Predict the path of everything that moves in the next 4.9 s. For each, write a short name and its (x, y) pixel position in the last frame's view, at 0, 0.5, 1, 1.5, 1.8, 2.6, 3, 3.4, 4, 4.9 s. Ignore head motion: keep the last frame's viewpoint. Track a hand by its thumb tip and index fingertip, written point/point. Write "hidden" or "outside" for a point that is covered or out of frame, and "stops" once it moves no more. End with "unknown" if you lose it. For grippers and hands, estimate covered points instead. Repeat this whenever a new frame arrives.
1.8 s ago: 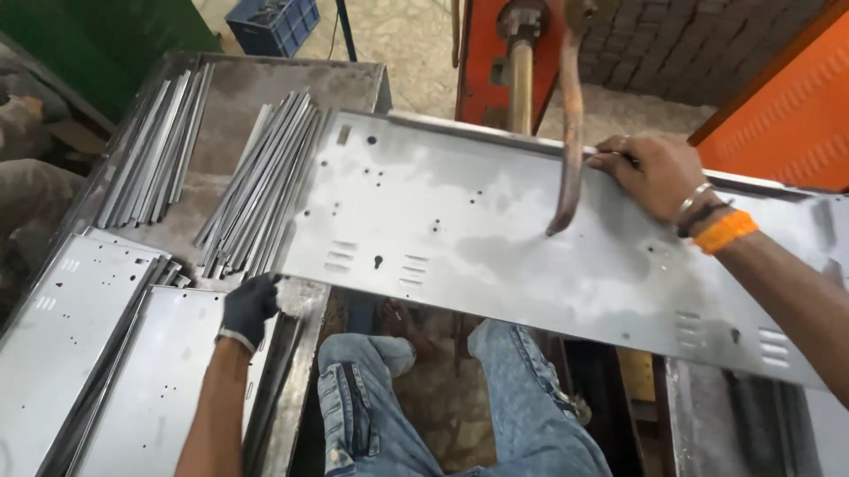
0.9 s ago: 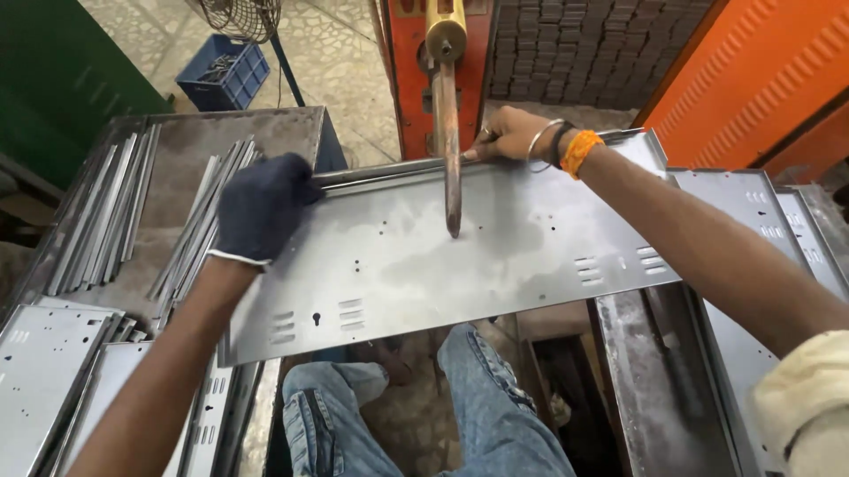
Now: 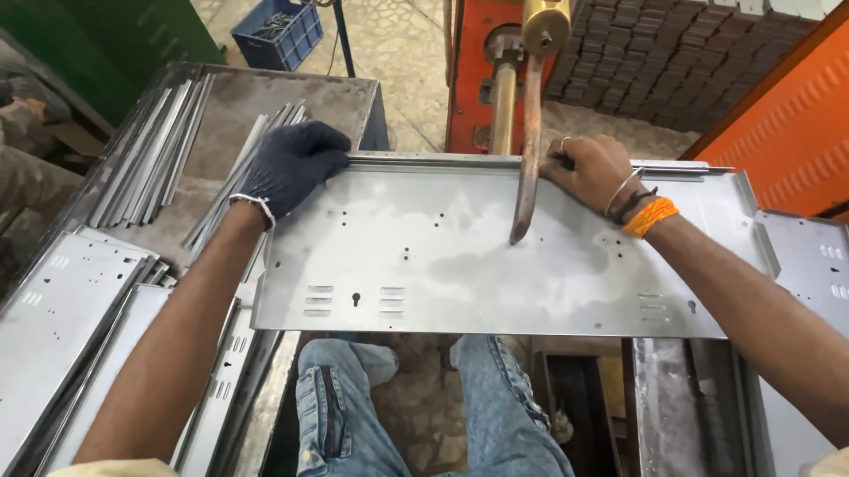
stained vented metal panel: (511, 249) (510, 242) (511, 242) (509, 244) (507, 246) (531, 324) (578, 324) (600, 345) (670, 343) (477, 310)
long shiny metal guide bar: (517, 160) (513, 158) (515, 157) (524, 159) (521, 159) (546, 225) (586, 223) (619, 245) (675, 236) (493, 215)
thin metal strip: (511, 170) (507, 165) (508, 164) (516, 167) (515, 166) (544, 233) (584, 231) (617, 253) (672, 246) (491, 223)
left hand: (342, 158)/(344, 149) (319, 133)/(332, 121) (336, 141)/(343, 118) (346, 161)/(351, 150) (349, 163)/(349, 155) (369, 219)/(364, 211) (408, 216)/(407, 208) (428, 228)/(428, 219) (475, 187)/(480, 158) (342, 213)/(328, 190)
right hand: (545, 165)/(553, 157) (544, 163)/(548, 156) (541, 164)/(546, 155) (570, 169)/(575, 164) (580, 170)/(584, 163) (612, 241)/(614, 230) (614, 239)/(638, 232) (642, 254)/(661, 245) (690, 244)/(736, 256) (611, 224)/(631, 228)

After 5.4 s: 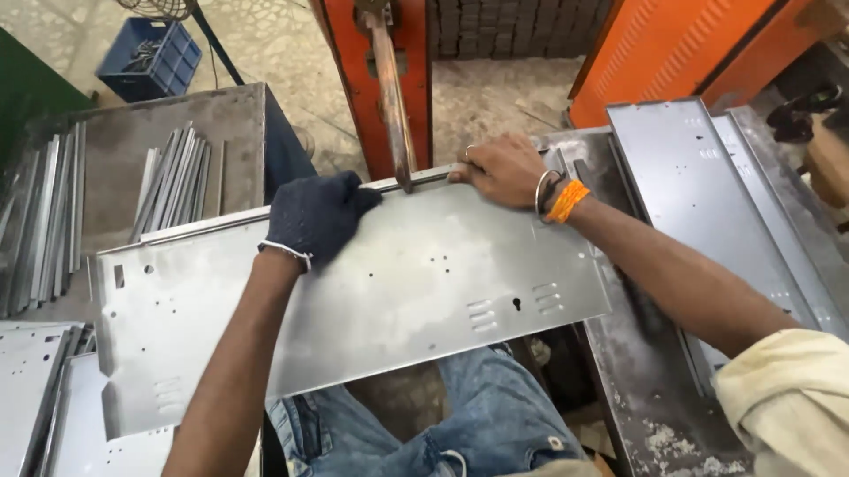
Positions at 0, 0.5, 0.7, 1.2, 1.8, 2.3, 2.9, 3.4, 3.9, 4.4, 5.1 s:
stained vented metal panel: (352, 291) (309, 303) (244, 325) (226, 336) (292, 317) (329, 383) (369, 422) (331, 431) outside (208, 412) (208, 412)
long shiny metal guide bar: (352, 189) (314, 198) (255, 214) (253, 236) (303, 216) (330, 262) (373, 310) (397, 306) (421, 288) (297, 331) (715, 326)
thin metal strip: (371, 193) (355, 195) (302, 211) (294, 232) (336, 215) (364, 258) (387, 310) hidden hidden hidden hidden
left hand: (381, 200)/(358, 201) (362, 199)/(325, 210) (305, 220)/(270, 229) (294, 243)/(261, 251) (336, 227)/(302, 236) (365, 272)/(327, 278) (391, 338)/(366, 315) (369, 338)/(346, 318) (115, 421)/(113, 422) (247, 337)/(250, 324) (583, 264)/(588, 262)
right hand: (454, 179)/(477, 179) (437, 179)/(445, 173) (439, 179)/(445, 172) (441, 192)/(431, 188) (478, 172)/(471, 173) (494, 209)/(483, 201) (456, 303)/(446, 269) (480, 286)/(480, 279) (488, 293)/(494, 282) (378, 331)/(389, 320) (664, 261)/(681, 258)

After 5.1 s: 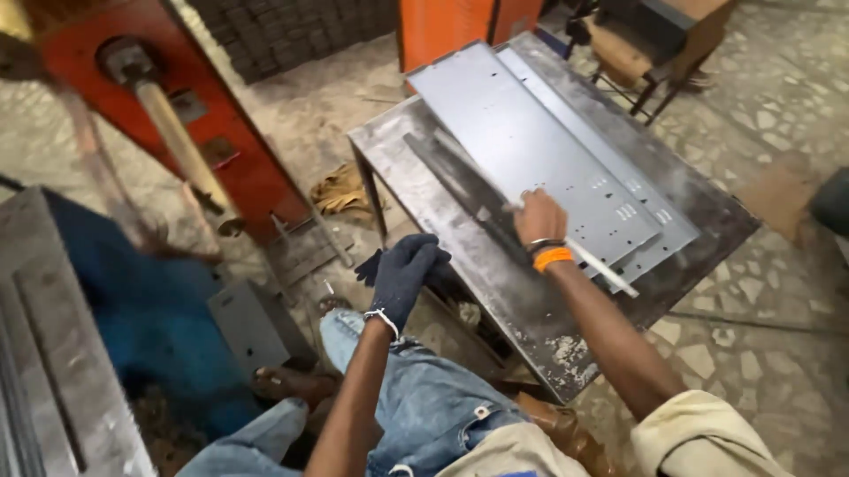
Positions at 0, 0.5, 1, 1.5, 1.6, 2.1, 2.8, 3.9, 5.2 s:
clean vented metal panel: (533, 152) (475, 135) (459, 160) (224, 215) (200, 237) (208, 257) (256, 239) (282, 233) (273, 236)
long shiny metal guide bar: (570, 245) (478, 177) (501, 127) (308, 111) (275, 149) (310, 175) (309, 148) (229, 162) (231, 180)
left hand: (431, 247)/(438, 242) (459, 205)/(469, 205) (440, 216)/(433, 200) (235, 321)/(229, 291) (211, 347)/(201, 313) (134, 385)/(124, 373) (36, 282)/(14, 255) (76, 249)/(63, 234) (107, 274)/(83, 268)
right hand: (512, 207)/(524, 197) (482, 187)/(490, 180) (517, 161)/(522, 153) (333, 208)/(327, 171) (307, 224)/(301, 187) (333, 187)/(334, 193) (335, 147)/(327, 131) (251, 144)/(253, 139) (275, 184)/(266, 164)

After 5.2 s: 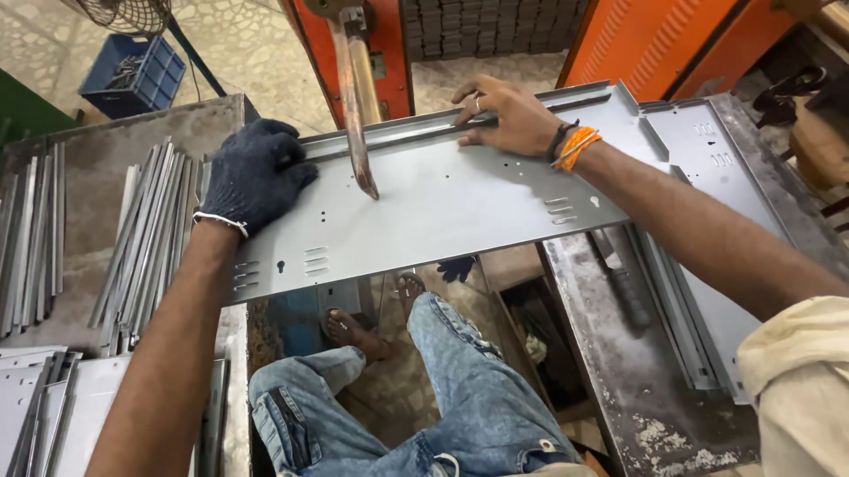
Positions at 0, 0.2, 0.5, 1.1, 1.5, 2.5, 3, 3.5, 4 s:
clean vented metal panel: (427, 192) (430, 191) (432, 196) (389, 234) (391, 236) (376, 233) (370, 231) (381, 229) (388, 232)
long shiny metal guide bar: (431, 130) (434, 128) (427, 121) (399, 140) (398, 149) (409, 148) (404, 144) (401, 142) (389, 140)
thin metal strip: hidden hidden hidden hidden hidden hidden hidden (18, 184) (234, 234)
left hand: (314, 170)/(299, 159) (311, 153)/(298, 128) (309, 146)/(305, 140) (264, 178)/(257, 171) (229, 180)/(204, 142) (243, 320)/(232, 324) (249, 323)/(242, 324) (107, 332)/(121, 331) (16, 325)/(25, 322)
right hand: (461, 147)/(460, 127) (460, 125)/(463, 105) (456, 118)/(463, 109) (427, 136)/(428, 131) (424, 155)/(423, 144) (431, 156)/(437, 145) (424, 154)/(425, 142) (418, 146)/(423, 134) (407, 137)/(406, 126)

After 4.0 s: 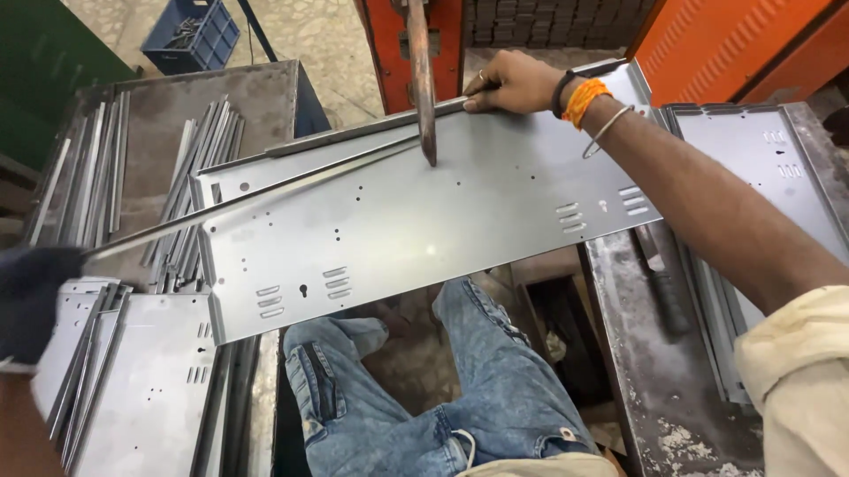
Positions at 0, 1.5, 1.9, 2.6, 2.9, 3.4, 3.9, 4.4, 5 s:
thin metal strip: (285, 186) (450, 123) (442, 121) (450, 123) (452, 125) (452, 123) (455, 112) (448, 112) (444, 113)
left hand: (87, 244)/(94, 243) (303, 149)/(294, 125) (300, 149)/(288, 115) (312, 145)/(305, 132) (310, 146)/(304, 126) (310, 143)/(301, 124) (306, 141)/(298, 143) (288, 156)/(282, 137) (281, 145)/(280, 128)
right hand: (468, 105)/(468, 95) (478, 100)/(484, 93) (479, 102)/(488, 96) (479, 106)/(478, 98) (481, 103)/(477, 97) (493, 101)/(495, 91) (485, 104)/(491, 92) stops

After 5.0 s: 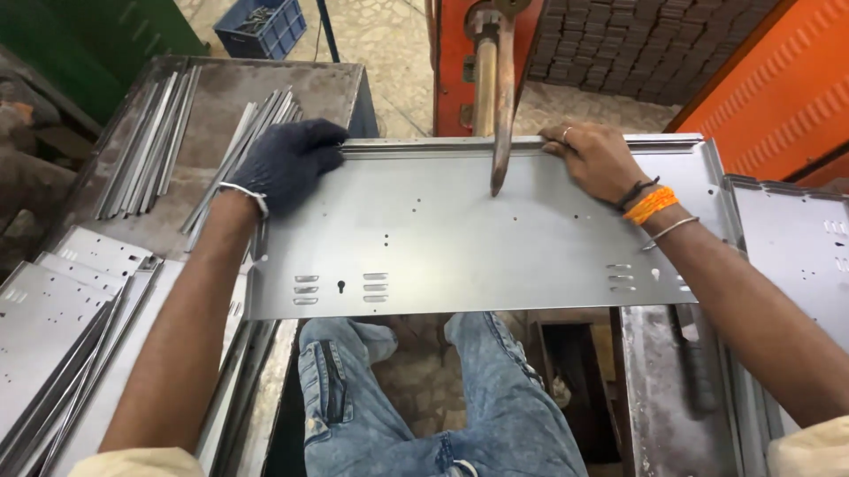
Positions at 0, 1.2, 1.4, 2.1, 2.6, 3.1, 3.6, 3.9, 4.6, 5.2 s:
clean vented metal panel: (491, 228) (495, 226) (497, 225) (493, 237) (503, 269) (505, 277) (565, 277) (583, 291) (657, 292) (559, 268)
long shiny metal guide bar: (511, 140) (488, 141) (492, 139) (501, 148) (512, 176) (518, 179) (584, 185) (599, 192) (664, 197) (575, 178)
thin metal strip: (504, 150) (485, 149) (488, 148) (497, 155) (511, 183) (517, 187) (582, 193) (597, 199) (663, 205) (573, 186)
left hand: (342, 155)/(344, 138) (301, 108)/(322, 112) (317, 130)/(329, 119) (320, 169)/(333, 157) (340, 185)/(351, 170) (333, 193)/(346, 177) (400, 192)/(424, 171) (413, 203)/(436, 181) (454, 184)/(464, 175) (371, 155)/(377, 154)
right hand: (552, 147)/(546, 135) (536, 149)/(514, 137) (535, 149)/(517, 136) (528, 153)/(545, 155) (534, 180)/(553, 183) (540, 184)/(550, 182) (588, 199)/(625, 203) (601, 208)/(630, 208) (671, 211)/(701, 216) (613, 198)/(633, 185)

